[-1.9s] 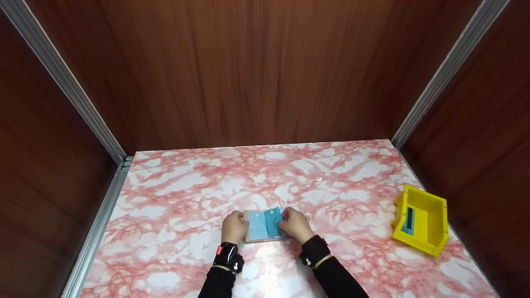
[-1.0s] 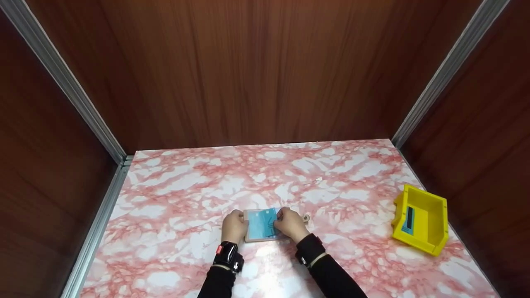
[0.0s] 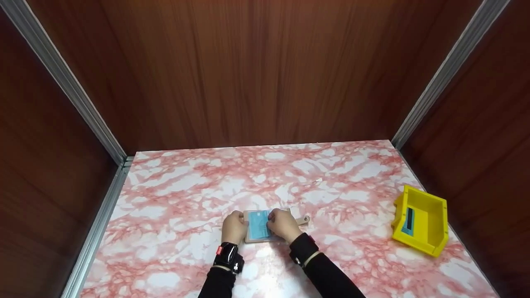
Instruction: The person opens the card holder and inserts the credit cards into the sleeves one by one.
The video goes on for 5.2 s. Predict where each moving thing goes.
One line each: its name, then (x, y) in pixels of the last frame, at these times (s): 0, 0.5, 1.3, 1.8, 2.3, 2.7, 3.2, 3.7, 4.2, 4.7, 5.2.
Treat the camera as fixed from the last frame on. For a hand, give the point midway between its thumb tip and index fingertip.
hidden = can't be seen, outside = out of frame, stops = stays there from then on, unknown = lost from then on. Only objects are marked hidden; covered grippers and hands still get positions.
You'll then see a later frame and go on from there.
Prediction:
right hand: (274, 219) (272, 219) (273, 219) (276, 217) (287, 214) (305, 211) (332, 206) (362, 203) (393, 201) (415, 205) (419, 210)

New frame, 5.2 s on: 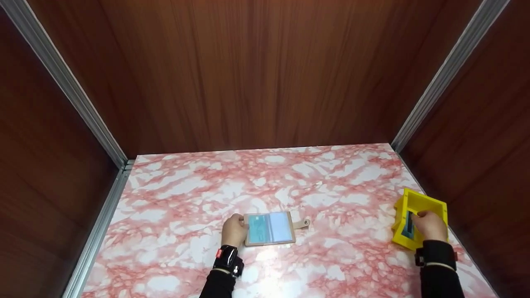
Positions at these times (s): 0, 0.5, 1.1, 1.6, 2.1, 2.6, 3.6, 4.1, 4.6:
right hand: (420, 213) (417, 220) (414, 224) (413, 221) (416, 219) (417, 217) (417, 217) (422, 217) unknown

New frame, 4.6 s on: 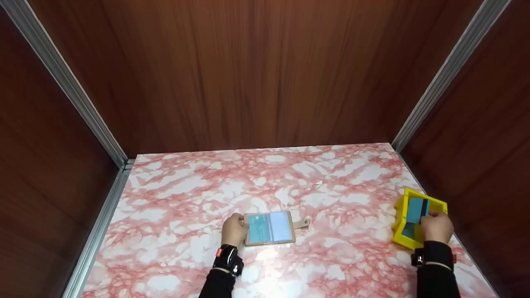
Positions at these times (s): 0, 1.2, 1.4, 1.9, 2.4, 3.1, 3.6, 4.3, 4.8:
teal credit card with black stripe: hidden (400, 188) (392, 186) (371, 185) (351, 186) (329, 187) (310, 192) (293, 200) (280, 205)
left hand: (250, 218) (250, 218) (250, 218) (250, 218) (250, 218) (250, 219) (250, 218) (250, 212) (262, 207)

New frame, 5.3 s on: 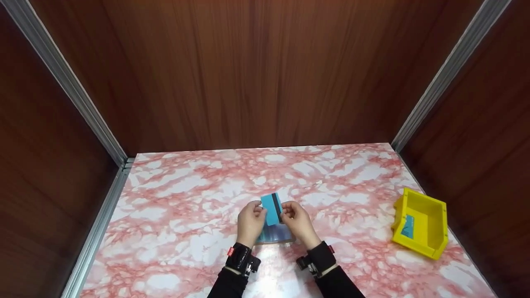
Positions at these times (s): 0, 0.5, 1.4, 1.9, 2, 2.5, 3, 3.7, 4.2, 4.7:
teal credit card with black stripe: (272, 209) (269, 211) (265, 216) (263, 219) (263, 220) (261, 224) (262, 225) (264, 226) (266, 225) (270, 225)
left hand: (268, 203) (267, 204) (263, 207) (261, 212) (261, 212) (260, 216) (260, 217) (262, 218) (265, 220) (269, 218)
right hand: (286, 208) (283, 211) (293, 213) (295, 217) stops

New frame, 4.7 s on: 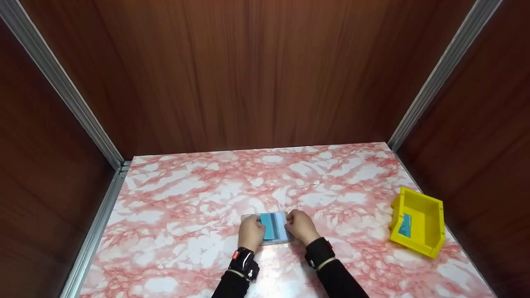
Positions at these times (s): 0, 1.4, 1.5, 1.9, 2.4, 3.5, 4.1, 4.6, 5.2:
left hand: (266, 219) (269, 219) (267, 219) (259, 217) (250, 216) (247, 220) stops
right hand: (292, 220) (292, 220) (292, 220) (291, 219) (292, 219) (291, 219) (291, 218) (289, 211) (287, 209)

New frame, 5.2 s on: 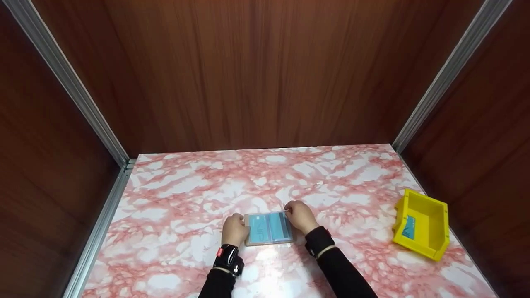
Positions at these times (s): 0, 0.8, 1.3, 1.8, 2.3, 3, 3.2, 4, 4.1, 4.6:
teal credit card with black stripe: (279, 226) (279, 226) (279, 226) (278, 225) (276, 223) (271, 224) (269, 224) (265, 225) (265, 225) (260, 227)
right hand: (290, 209) (288, 210) (289, 210) (287, 207) (283, 204) (274, 205) (272, 206) (266, 208) stops

